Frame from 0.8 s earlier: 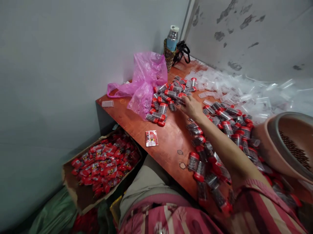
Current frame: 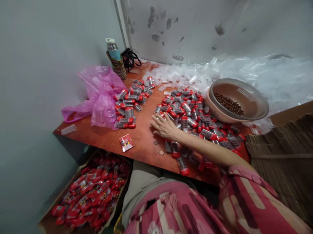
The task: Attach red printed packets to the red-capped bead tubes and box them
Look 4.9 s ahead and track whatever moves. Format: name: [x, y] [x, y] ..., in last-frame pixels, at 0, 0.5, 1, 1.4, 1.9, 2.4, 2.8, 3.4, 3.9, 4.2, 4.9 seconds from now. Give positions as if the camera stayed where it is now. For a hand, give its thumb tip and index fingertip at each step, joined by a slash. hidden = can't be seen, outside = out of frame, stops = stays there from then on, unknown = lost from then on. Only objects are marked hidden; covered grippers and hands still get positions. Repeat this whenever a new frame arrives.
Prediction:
red printed packet: [127, 142] [127, 142] [127, 142] [127, 142] [128, 143] [127, 143] [129, 152] [130, 158] [123, 164] [127, 166] [126, 168]
bunch of red-capped bead tubes: [177, 135] [181, 140] [184, 133] [180, 129] stops
right hand: [155, 130]/[152, 122] [176, 168]/[172, 148] [188, 155]/[183, 146] [174, 161]/[168, 151] [145, 159]/[142, 154] [129, 145]/[131, 134] [127, 150]/[128, 140] [129, 154]/[131, 146] [122, 161]/[123, 151] [126, 164]/[127, 153] [128, 168]/[128, 159]

